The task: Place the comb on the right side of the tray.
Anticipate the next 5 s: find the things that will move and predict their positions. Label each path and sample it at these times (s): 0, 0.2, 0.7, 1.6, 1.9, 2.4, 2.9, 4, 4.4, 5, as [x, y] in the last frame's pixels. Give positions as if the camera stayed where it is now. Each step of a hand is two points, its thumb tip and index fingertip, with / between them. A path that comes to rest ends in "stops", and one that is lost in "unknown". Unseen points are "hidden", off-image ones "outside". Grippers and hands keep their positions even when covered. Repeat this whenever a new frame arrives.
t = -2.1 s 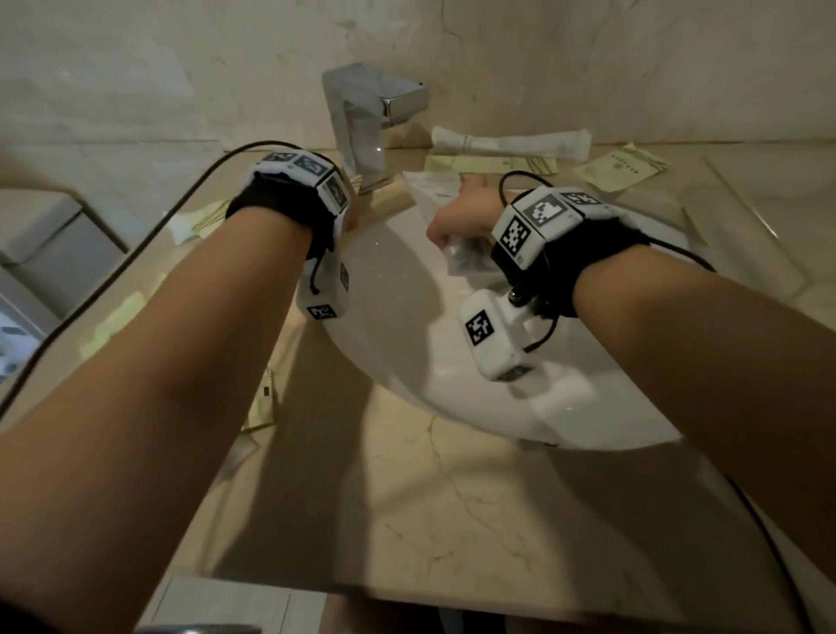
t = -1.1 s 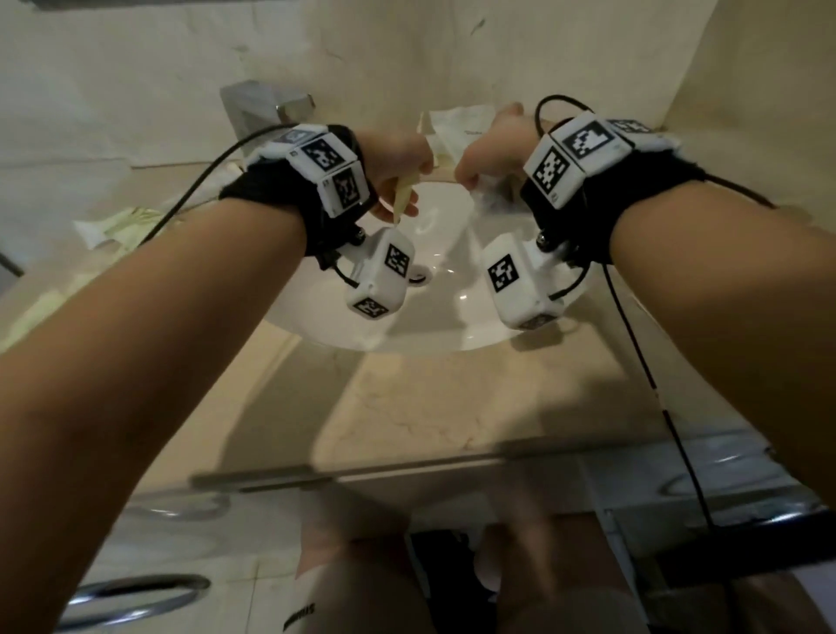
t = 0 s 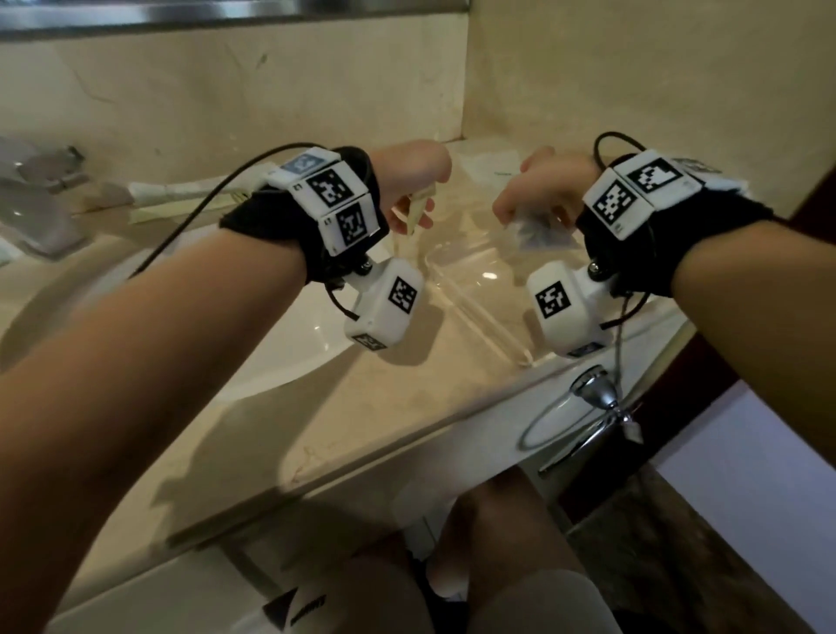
white wrapped comb packet: [516, 203] [562, 208] [613, 235] [586, 242] [596, 244] [600, 247] [597, 246] [589, 231] [589, 231] hidden
small yellow striped sachet: [418, 207] [466, 206] [553, 218] [543, 277] [546, 280] [567, 309] [564, 312] [531, 296] stops
left hand: [438, 176]/[430, 177] [496, 180]/[483, 181] [553, 239]/[533, 244] [532, 295]/[517, 256] [543, 313]/[525, 245] [556, 327]/[576, 292] [544, 332]/[571, 289] [528, 335]/[501, 262] [526, 334]/[498, 263] [505, 265]/[477, 216]
right hand: [499, 222]/[516, 200] [555, 229]/[573, 207] [603, 256]/[621, 222] [592, 266]/[585, 233] [608, 235]/[595, 223] [633, 244]/[621, 218] [632, 251]/[625, 219] [543, 285]/[540, 261] [543, 282]/[540, 260] [541, 210]/[525, 199]

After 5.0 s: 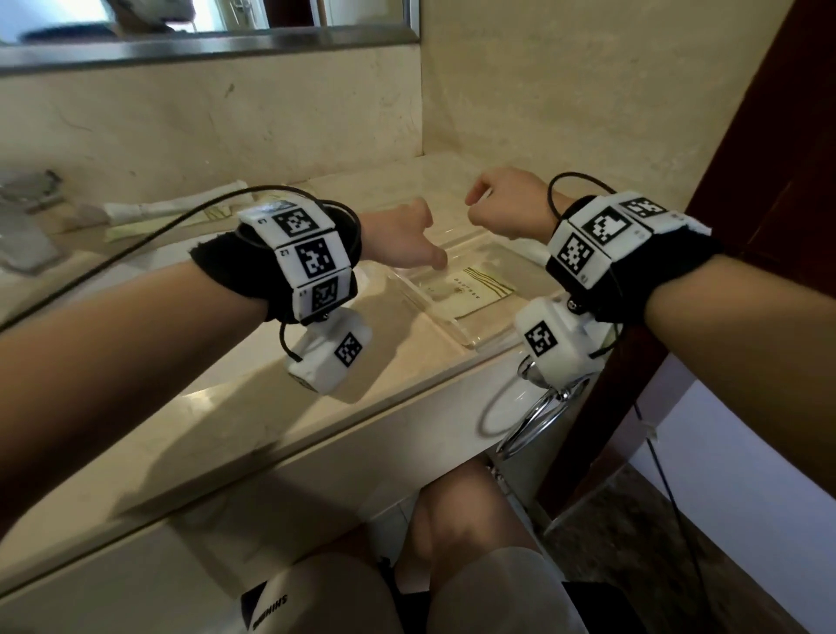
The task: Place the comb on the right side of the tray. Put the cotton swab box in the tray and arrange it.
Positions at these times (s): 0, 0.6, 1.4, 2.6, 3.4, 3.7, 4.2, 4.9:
left hand: [445, 259]/[423, 219] [259, 256]/[246, 256] outside outside outside outside outside outside
right hand: [472, 210]/[462, 202] [291, 245]/[293, 233] [92, 296]/[113, 289] outside outside outside outside outside

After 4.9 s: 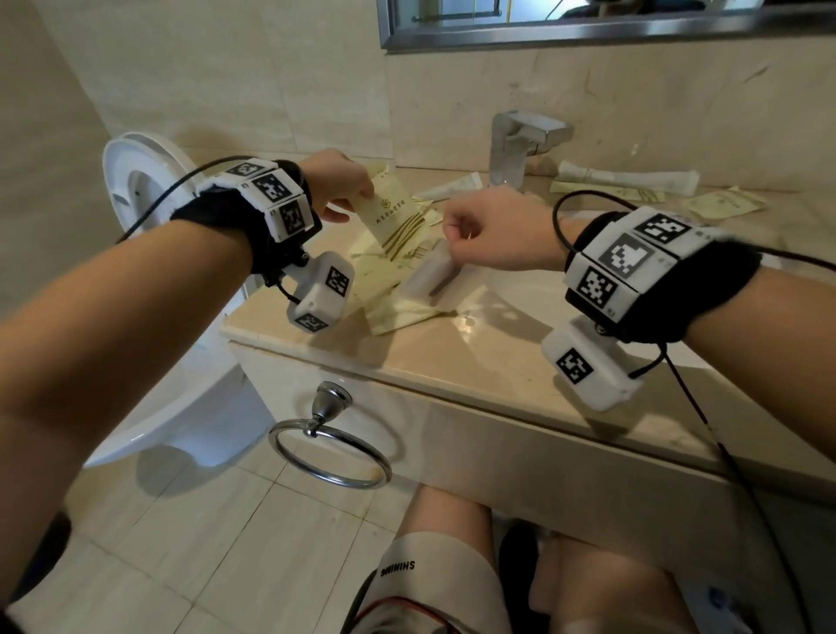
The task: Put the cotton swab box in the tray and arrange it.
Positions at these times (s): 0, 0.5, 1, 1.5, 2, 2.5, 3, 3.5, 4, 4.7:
clear cotton swab pack: [434, 272] [540, 250] [703, 236] outside outside outside outside outside outside outside
small yellow striped sachet: [392, 214] [512, 184] [652, 171] outside outside outside outside outside outside outside
left hand: [368, 189]/[370, 191] [484, 170]/[486, 170] [637, 155]/[641, 156] [819, 173]/[828, 170] outside outside outside outside outside outside
right hand: [448, 248]/[446, 249] [549, 220]/[549, 223] [751, 199]/[743, 198] outside outside outside outside outside outside outside

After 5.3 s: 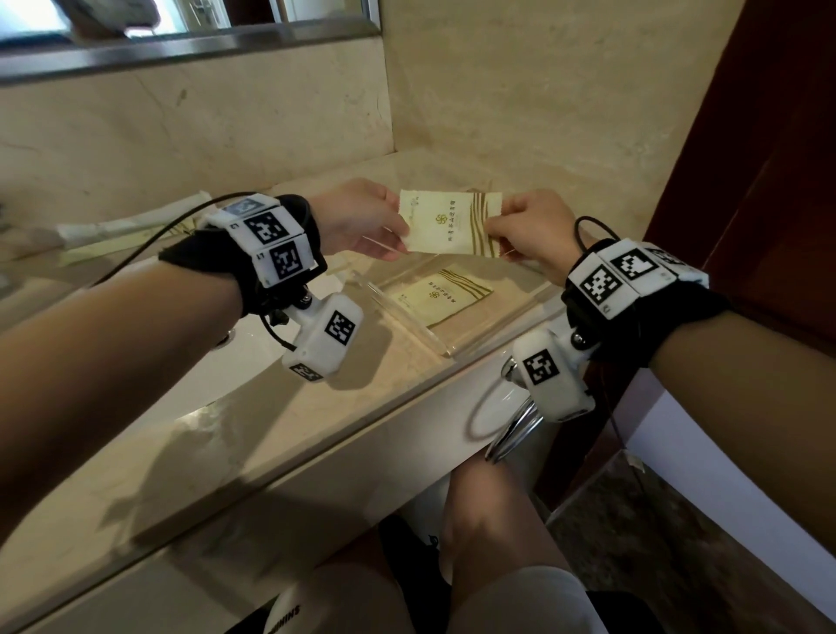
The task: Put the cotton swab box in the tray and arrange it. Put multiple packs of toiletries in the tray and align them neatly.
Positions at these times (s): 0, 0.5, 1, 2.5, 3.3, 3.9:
small yellow striped sachet: [451, 222] [509, 194] [475, 245] [449, 290] [433, 299] hidden
left hand: [406, 234]/[411, 223] [430, 235]/[428, 229] [409, 244]/[418, 245] [438, 323]/[426, 289] [367, 265]/[367, 225] [159, 298]/[161, 261]
right hand: [485, 226]/[477, 221] [553, 183]/[549, 171] [510, 234]/[507, 227] [474, 262]/[474, 265] [404, 224]/[403, 224] [221, 266]/[236, 276]

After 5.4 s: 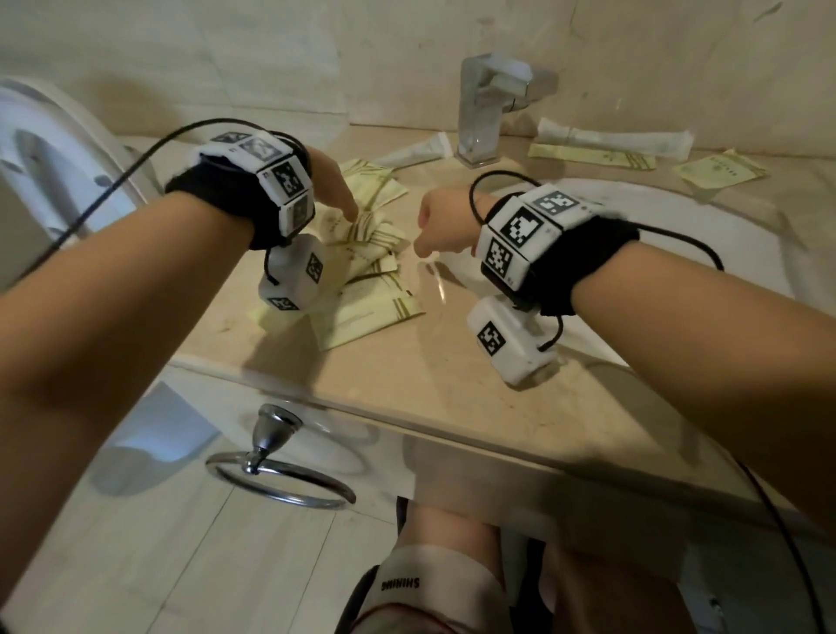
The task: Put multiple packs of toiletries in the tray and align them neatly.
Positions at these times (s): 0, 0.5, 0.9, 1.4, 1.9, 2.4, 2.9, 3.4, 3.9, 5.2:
long yellow striped packet: [342, 265] [342, 265] [357, 262] [399, 239] [522, 225] [715, 215] outside outside outside outside
small yellow striped sachet: [350, 227] [358, 216] [366, 206] [378, 191] [501, 151] [708, 114] outside outside outside outside

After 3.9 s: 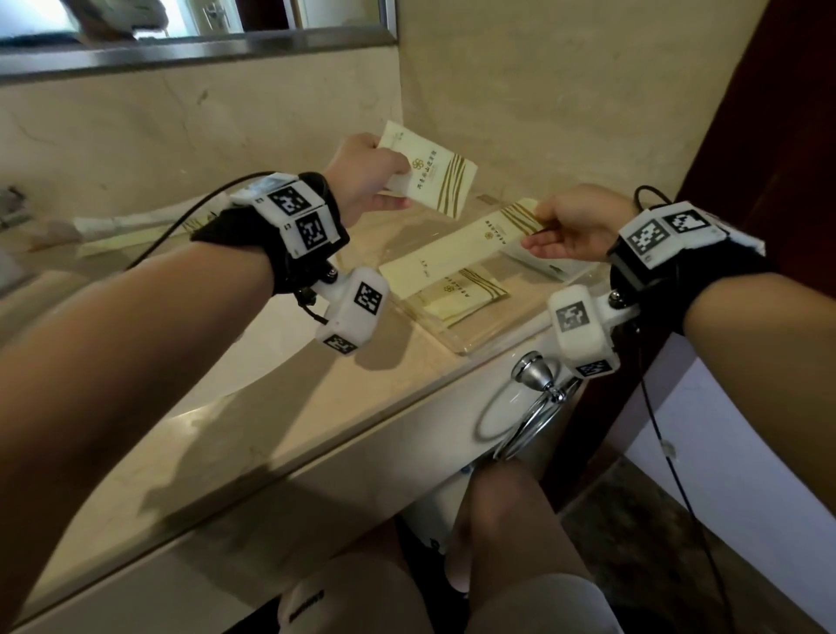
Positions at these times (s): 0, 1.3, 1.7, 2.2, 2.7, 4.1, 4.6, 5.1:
clear cotton swab pack: [555, 263] [555, 263] [555, 263] [543, 236] [552, 221] [516, 209] [545, 204] [545, 204]
long yellow striped packet: [460, 250] [516, 295] stops
small yellow striped sachet: [426, 170] [457, 181] [463, 219] [459, 275] [495, 273] [436, 213] [435, 211] [493, 206]
left hand: [408, 162]/[409, 156] [439, 172]/[441, 167] [445, 207]/[452, 208] [441, 268]/[445, 274] [473, 264]/[480, 271] [411, 207]/[416, 211] [411, 208]/[419, 210] [439, 273]/[433, 261]
right hand: [535, 212]/[525, 220] [563, 260]/[560, 264] [579, 227]/[553, 228] [561, 251]/[543, 240] [554, 227]/[544, 216] [507, 257]/[519, 234] [497, 201]/[509, 217] [516, 201]/[510, 201]

